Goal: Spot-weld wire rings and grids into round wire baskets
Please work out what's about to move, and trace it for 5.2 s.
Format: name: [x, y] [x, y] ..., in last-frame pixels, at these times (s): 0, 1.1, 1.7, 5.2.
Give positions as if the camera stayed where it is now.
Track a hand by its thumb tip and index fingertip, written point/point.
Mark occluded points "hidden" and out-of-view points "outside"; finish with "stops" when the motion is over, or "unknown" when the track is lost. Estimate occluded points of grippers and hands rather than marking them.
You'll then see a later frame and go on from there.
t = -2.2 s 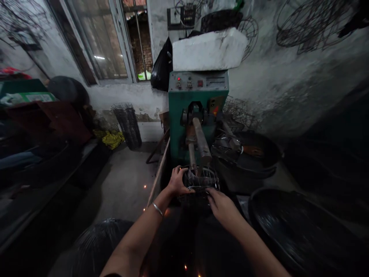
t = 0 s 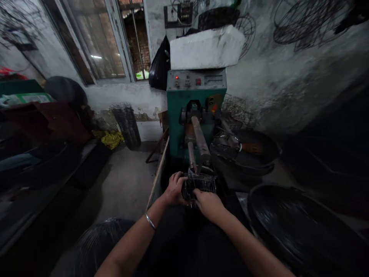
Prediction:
round wire basket: [199, 188] [202, 183] [203, 181] [201, 192]
left hand: [190, 202]/[187, 178] [194, 197]/[190, 174] [194, 190]/[190, 169] [186, 207]/[185, 179]
right hand: [200, 199]/[196, 197] [203, 196]/[197, 190] [210, 202]/[202, 193] [245, 235]/[250, 241]

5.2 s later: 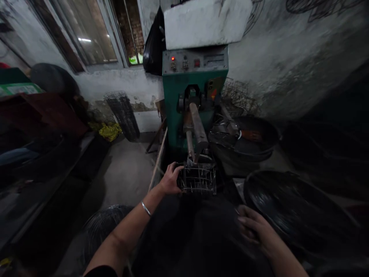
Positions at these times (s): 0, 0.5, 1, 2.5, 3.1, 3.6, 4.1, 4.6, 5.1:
round wire basket: [198, 179] [197, 180] [199, 182] [201, 169] [200, 171] [202, 175] [200, 174] stops
left hand: [184, 193]/[183, 167] [185, 197]/[184, 170] [190, 196]/[185, 173] [195, 187]/[188, 164] [196, 186]/[188, 163] [195, 187]/[189, 164] [193, 179]/[184, 159] [194, 176]/[185, 157] [193, 176]/[186, 156]
right hand: [239, 217]/[244, 221] [198, 196]/[192, 189] [198, 207]/[195, 192] [199, 184]/[195, 180] [201, 182]/[196, 177] [209, 184]/[203, 180] [213, 202]/[207, 200] stops

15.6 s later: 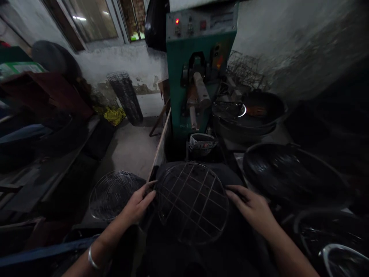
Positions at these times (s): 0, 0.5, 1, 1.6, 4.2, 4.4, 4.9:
left hand: [154, 191]/[157, 182] [157, 198]/[154, 183] [160, 195]/[158, 183] [205, 236]/[212, 204] [160, 191]/[161, 182] [160, 195]/[161, 184] [163, 197]/[164, 186]
right hand: [229, 193]/[225, 189] [223, 191]/[224, 187] [219, 188]/[224, 195] [232, 190]/[227, 188] [232, 215]/[230, 205] [231, 212]/[227, 196] [230, 212]/[226, 196]

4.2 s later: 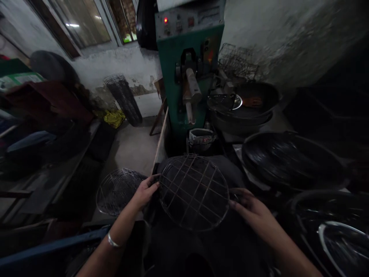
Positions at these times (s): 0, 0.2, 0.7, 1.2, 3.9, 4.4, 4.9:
round wire grid: [194, 192] [193, 192] [193, 191] [192, 191] hidden [199, 183] [199, 183]
right hand: [228, 198]/[228, 191] [227, 196]/[225, 183] [227, 196]/[224, 183] [225, 203]/[224, 186] [303, 198]/[292, 191] unknown

